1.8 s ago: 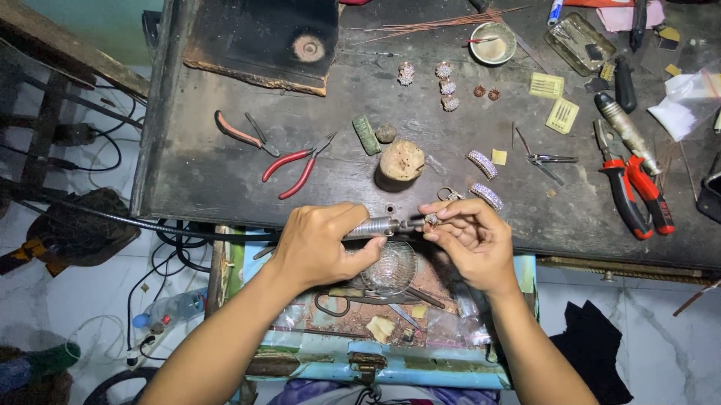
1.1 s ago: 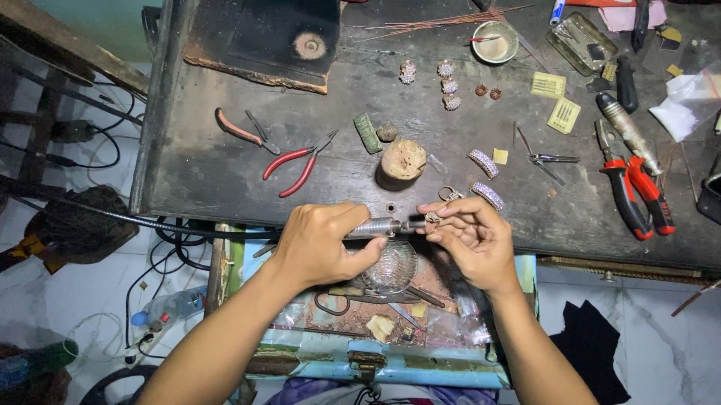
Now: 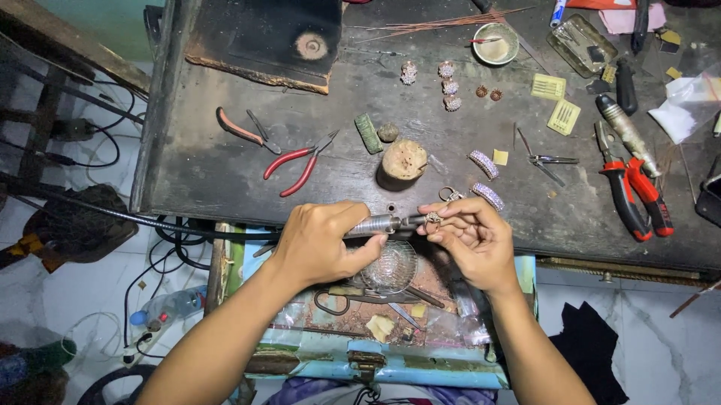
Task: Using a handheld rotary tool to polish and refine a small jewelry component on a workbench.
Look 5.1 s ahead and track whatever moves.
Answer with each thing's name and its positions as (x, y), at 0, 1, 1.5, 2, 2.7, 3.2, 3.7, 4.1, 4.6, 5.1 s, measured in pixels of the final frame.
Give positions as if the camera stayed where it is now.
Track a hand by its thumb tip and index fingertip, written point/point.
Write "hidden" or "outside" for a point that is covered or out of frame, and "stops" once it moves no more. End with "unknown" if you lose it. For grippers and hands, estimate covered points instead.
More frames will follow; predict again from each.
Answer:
right hand: (435, 232)/(444, 213) (428, 234)/(443, 213) (429, 233)/(445, 216) (427, 231)/(437, 217) (426, 225)/(429, 213) (428, 223)/(431, 214) (417, 225)/(424, 221) stops

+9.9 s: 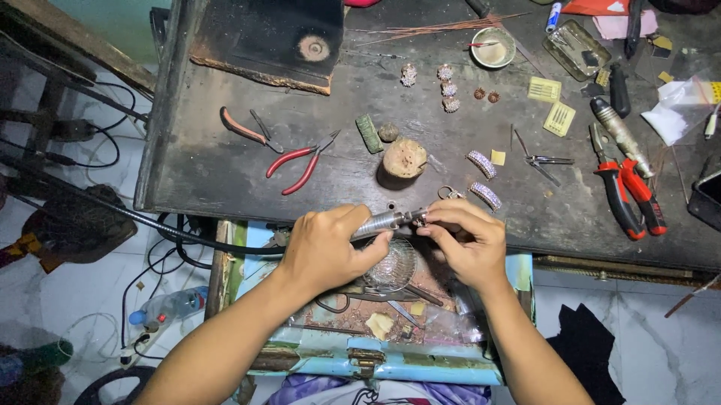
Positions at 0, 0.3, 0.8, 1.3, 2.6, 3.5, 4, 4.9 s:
left hand: (385, 236)/(362, 234) (383, 233)/(358, 233) (385, 233)/(362, 235) (385, 238)/(361, 240) (379, 228)/(353, 230) (384, 240)/(359, 239) (383, 235)/(358, 237) (375, 225)/(351, 224)

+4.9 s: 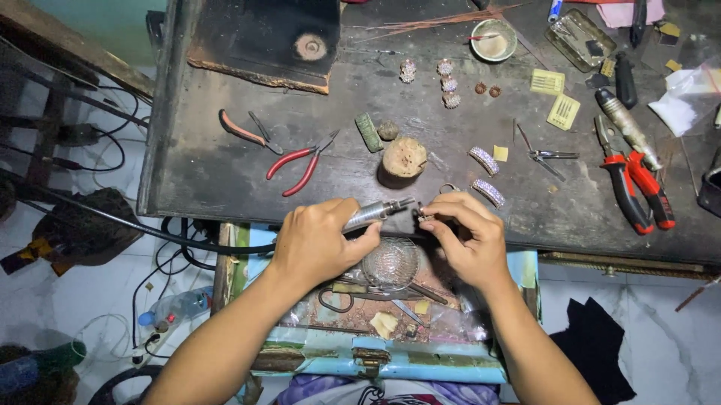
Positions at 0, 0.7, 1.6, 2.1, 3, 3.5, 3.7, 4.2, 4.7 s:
silver rotary tool handpiece: (367, 215) (374, 226) (372, 219) (368, 209) (384, 219) (384, 217) (381, 216) (386, 217) (386, 220)
small ornate metal ring: (421, 214) (422, 214) (423, 217) (433, 206) stops
left hand: (376, 225)/(352, 225) (384, 233)/(362, 234) (382, 229)/(356, 230) (371, 225)/(358, 212) (383, 232)/(380, 209) (381, 231)/(377, 209) (378, 232)/(373, 209) (385, 232)/(380, 210) (385, 233)/(380, 213)
right hand: (424, 216)/(423, 211) (422, 219)/(428, 215) (421, 222)/(427, 216) (438, 214)/(447, 205) (437, 213)/(447, 208) (440, 211)/(451, 217) (441, 209)/(452, 212) (440, 209)/(453, 217) (439, 208)/(454, 220)

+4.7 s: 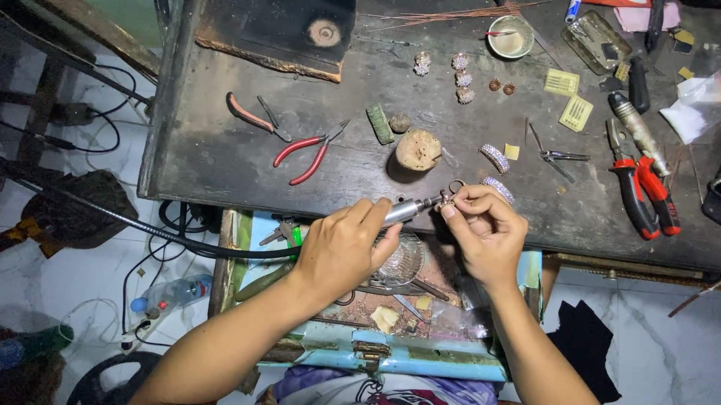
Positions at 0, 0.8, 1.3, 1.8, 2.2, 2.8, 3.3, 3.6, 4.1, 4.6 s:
left hand: (395, 227)/(390, 207) (395, 228)/(389, 208) (394, 231)/(389, 207) (392, 231)/(384, 207) (396, 232)/(388, 208) (397, 233)/(388, 211) (383, 220)/(373, 201) (386, 222)/(378, 200) (392, 227)/(386, 205) (391, 224)/(387, 205)
right hand: (449, 204)/(463, 217) (448, 206)/(463, 221) (447, 207)/(463, 223) (449, 206)/(464, 220) (444, 208)/(459, 220) (446, 209)/(461, 221) (442, 208)/(460, 204) (443, 206)/(463, 205) (447, 205)/(464, 196) (437, 206)/(451, 201)

